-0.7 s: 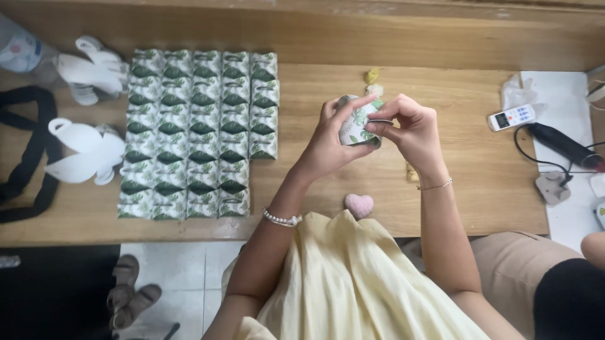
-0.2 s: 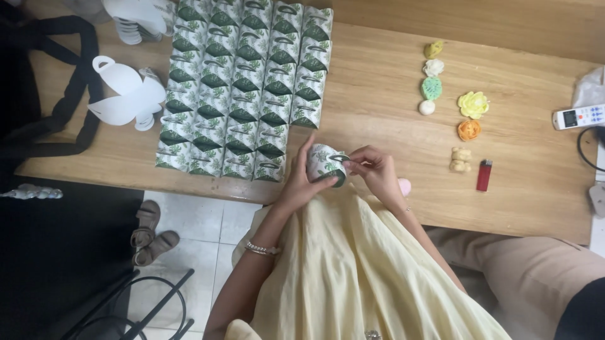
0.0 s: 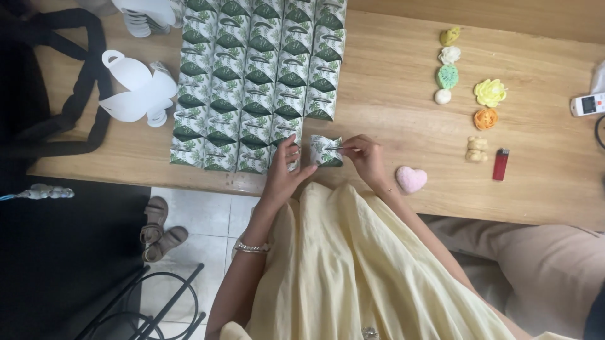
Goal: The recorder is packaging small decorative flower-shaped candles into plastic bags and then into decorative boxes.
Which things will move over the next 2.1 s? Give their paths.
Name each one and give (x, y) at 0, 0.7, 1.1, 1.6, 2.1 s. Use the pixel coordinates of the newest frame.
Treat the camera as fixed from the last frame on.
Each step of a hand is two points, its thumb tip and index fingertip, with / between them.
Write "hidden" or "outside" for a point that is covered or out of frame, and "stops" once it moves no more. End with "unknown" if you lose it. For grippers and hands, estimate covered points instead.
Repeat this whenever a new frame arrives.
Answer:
green and white leaf-patterned gift box: (326, 151) (314, 133) stops
left hand: (314, 169)/(294, 138) (331, 165)/(324, 147) (321, 177)/(315, 152) (361, 160)/(365, 146) (454, 147)/(450, 144)
right hand: (343, 150)/(342, 146) (327, 134)/(326, 130) (329, 148)/(337, 136) (374, 170)/(377, 172) (466, 159)/(464, 162)

